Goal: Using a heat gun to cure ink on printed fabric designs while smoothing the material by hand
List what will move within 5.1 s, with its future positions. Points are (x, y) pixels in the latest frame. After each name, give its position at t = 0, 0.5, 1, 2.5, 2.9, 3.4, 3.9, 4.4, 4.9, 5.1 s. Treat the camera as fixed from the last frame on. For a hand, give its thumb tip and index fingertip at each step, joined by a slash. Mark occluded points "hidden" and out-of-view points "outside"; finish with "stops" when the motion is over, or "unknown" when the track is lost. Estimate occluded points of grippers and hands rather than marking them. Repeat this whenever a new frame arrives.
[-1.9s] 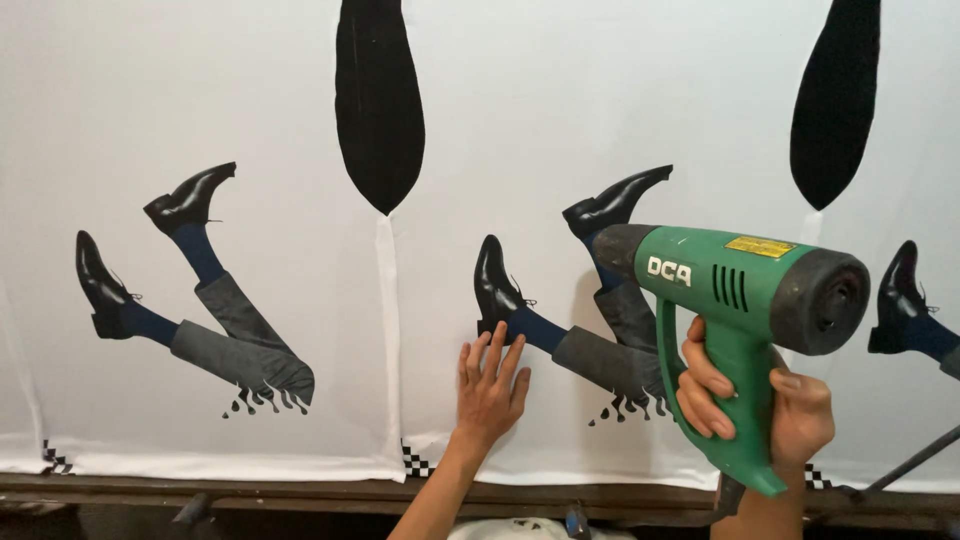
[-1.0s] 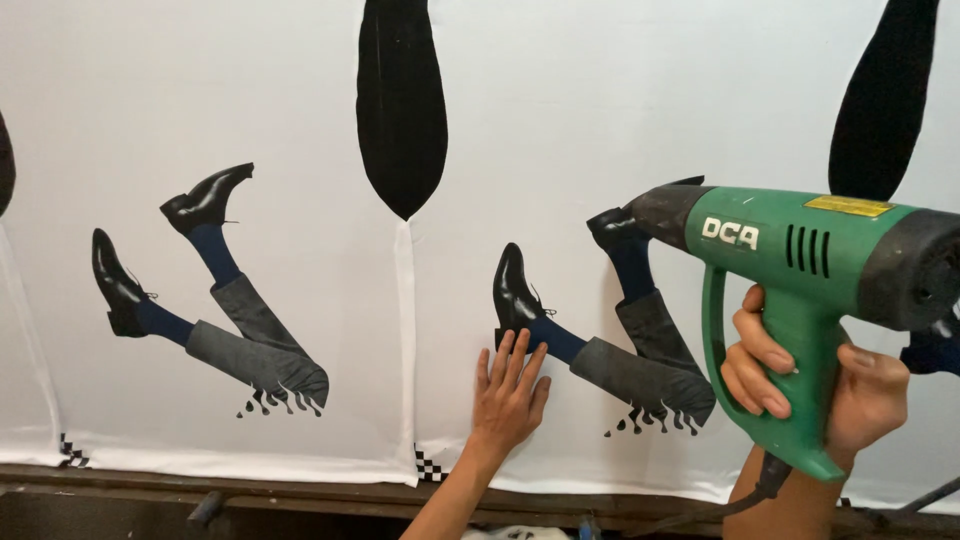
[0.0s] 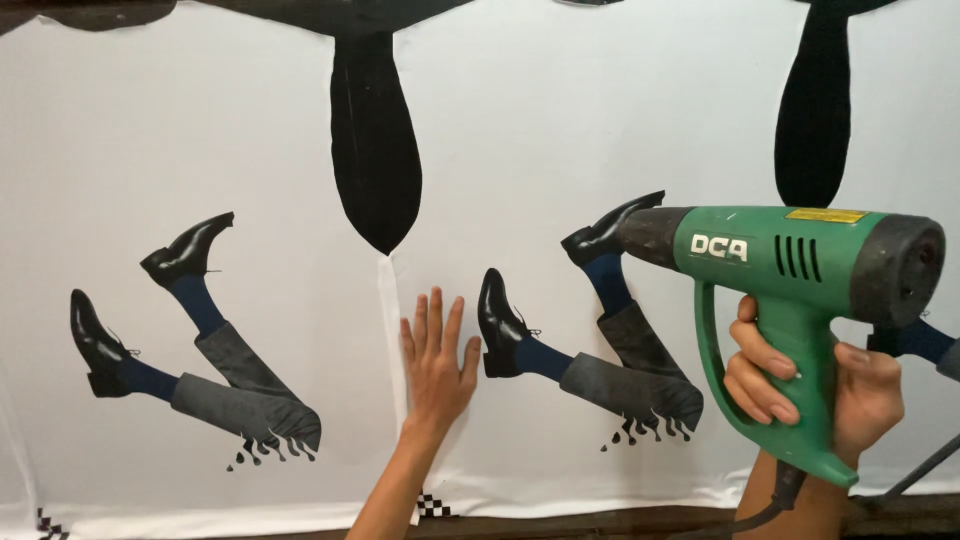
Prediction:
green DCA heat gun: (792, 288) (781, 287) (782, 291) (812, 226) (808, 249) (771, 305) (792, 249) (773, 271) (748, 318) (756, 339)
left hand: (475, 337)/(460, 300) (458, 310)/(443, 273) (456, 309)/(441, 273) (487, 318)/(439, 272) (485, 319)/(438, 272) (480, 318)/(437, 274) (474, 319)/(435, 276) stops
right hand: (834, 348)/(741, 315) (822, 344)/(735, 312) (820, 352)/(734, 318) (838, 288)/(761, 259) (836, 310)/(755, 276) (807, 361)/(727, 328) (818, 309)/(746, 277) (817, 330)/(723, 296) (789, 379)/(708, 340) (791, 400)/(716, 358)

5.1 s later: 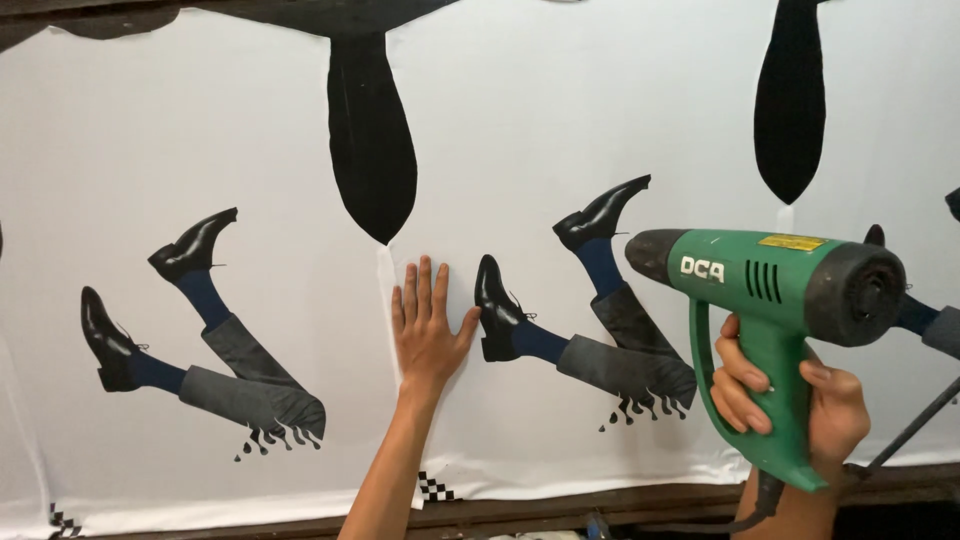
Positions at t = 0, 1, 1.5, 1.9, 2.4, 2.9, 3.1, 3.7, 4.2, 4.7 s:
green DCA heat gun: (765, 309) (773, 399) (796, 418) (805, 443) (808, 470) (793, 486) (756, 490) (743, 483) (719, 481) (715, 470)
right hand: (801, 365)/(726, 330) (817, 456)/(738, 421) (834, 475)/(760, 441) (843, 495)/(769, 457) (855, 527)/(775, 489) outside/(763, 506) outside/(734, 515) (785, 538)/(718, 503) (762, 534)/(698, 498) (760, 519)/(681, 474)

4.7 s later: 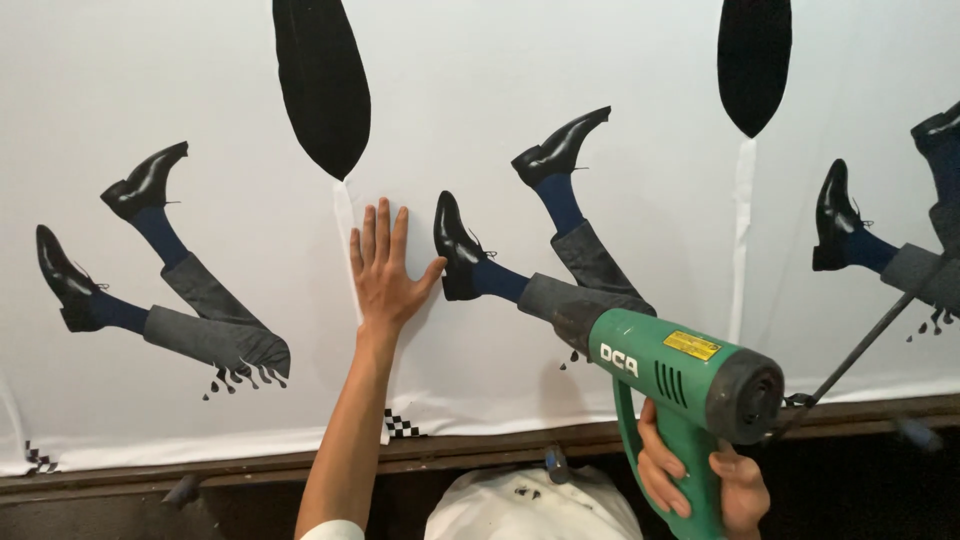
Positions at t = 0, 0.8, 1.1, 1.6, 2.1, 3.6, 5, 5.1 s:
green DCA heat gun: (674, 407) (741, 406) (755, 402) (726, 379) (705, 354) (736, 215) (752, 434) (783, 445)
left hand: (443, 253)/(401, 208) (444, 263)/(418, 224) (468, 282)/(446, 239) (467, 283)/(446, 240) (466, 286)/(444, 242) (467, 291)/(438, 245) (481, 286)/(459, 244) (473, 284)/(449, 245)
right hand: (713, 453)/(641, 411) (769, 456)/(714, 425) (781, 451)/(726, 417) (755, 431)/(690, 393) (736, 410)/(670, 369) (758, 284)/(686, 237) (792, 496)/(721, 449) (830, 500)/(745, 459)

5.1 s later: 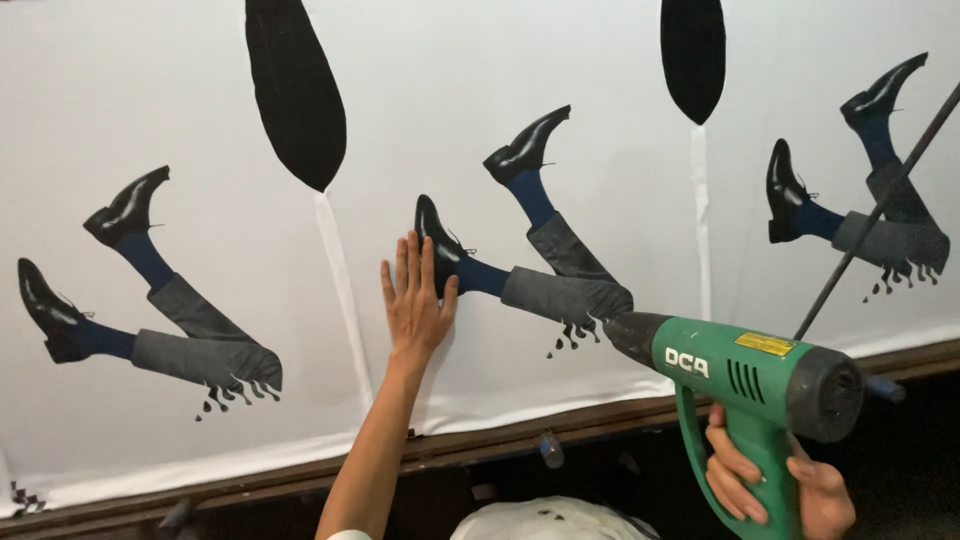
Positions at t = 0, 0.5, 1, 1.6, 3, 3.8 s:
green DCA heat gun: (746, 405) (775, 429) (751, 394) (684, 290) (640, 301) (641, 323)
left hand: (452, 277)/(426, 240) (462, 296)/(438, 262) (456, 293)/(434, 257) (453, 299)/(433, 264) (439, 306)/(411, 266) (446, 323)/(407, 269)
right hand: (789, 451)/(713, 422) (833, 478)/(728, 438) (782, 455)/(707, 403) (714, 357)/(646, 316) (679, 360)/(612, 328) (681, 377)/(614, 349)

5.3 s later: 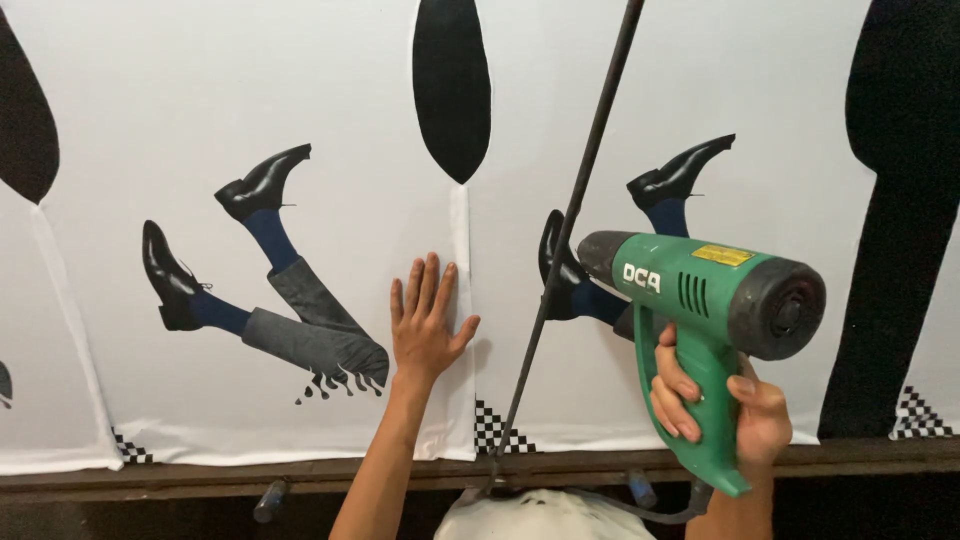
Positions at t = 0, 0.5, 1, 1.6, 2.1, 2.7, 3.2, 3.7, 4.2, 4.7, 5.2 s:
green DCA heat gun: (696, 315) (700, 353) (674, 381) (676, 393) (668, 399) (681, 370) (679, 331) (682, 297) (707, 349) (705, 391) (701, 384)
left hand: (477, 313)/(451, 265) (476, 312)/(449, 266) (468, 321)/(441, 268) (469, 301)/(451, 261) (488, 296)/(475, 255) (491, 294)/(477, 258) (492, 292)/(478, 257) (492, 294)/(473, 254) (490, 292)/(465, 252) (486, 295)/(466, 255) (481, 289)/(464, 255)
right hand: (732, 382)/(663, 342) (732, 414)/(668, 375) (713, 432)/(646, 398) (713, 448)/(651, 413) (705, 449)/(643, 415) (711, 428)/(647, 389) (711, 391)/(646, 349) (703, 366)/(647, 318) (733, 412)/(674, 368) (739, 446)/(672, 409) (735, 439)/(673, 402)

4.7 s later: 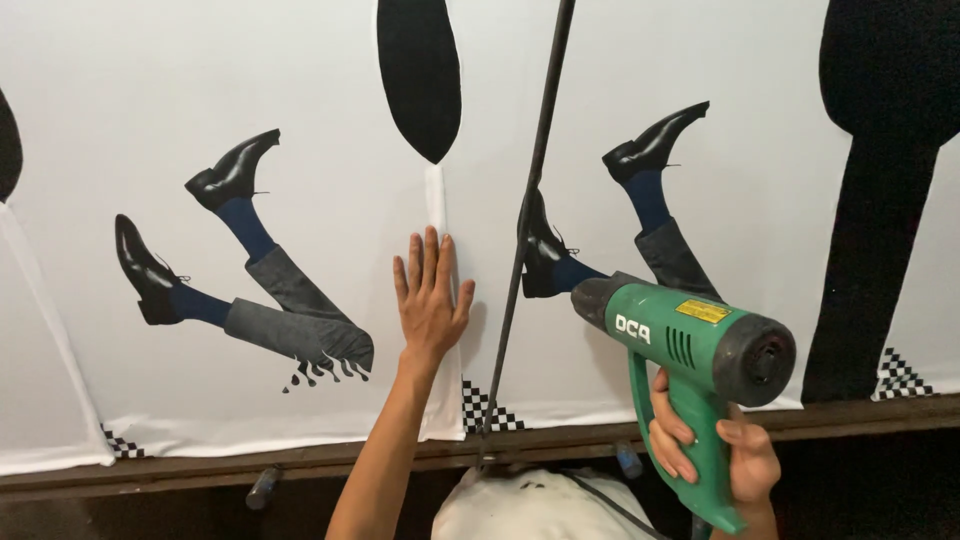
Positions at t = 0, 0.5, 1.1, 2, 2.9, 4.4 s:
green DCA heat gun: (684, 369) (681, 361) (696, 355) (711, 362) (704, 373) (727, 375)
left hand: (468, 279)/(445, 239) (463, 273)/(443, 239) (454, 271)/(436, 237) (439, 271)/(421, 237) (499, 264)/(467, 225) (472, 262)/(444, 228)
right hand: (717, 423)/(652, 387) (714, 416)/(654, 380) (729, 412)/(667, 374) (737, 415)/(680, 380) (734, 424)/(674, 390) (756, 428)/(698, 395)

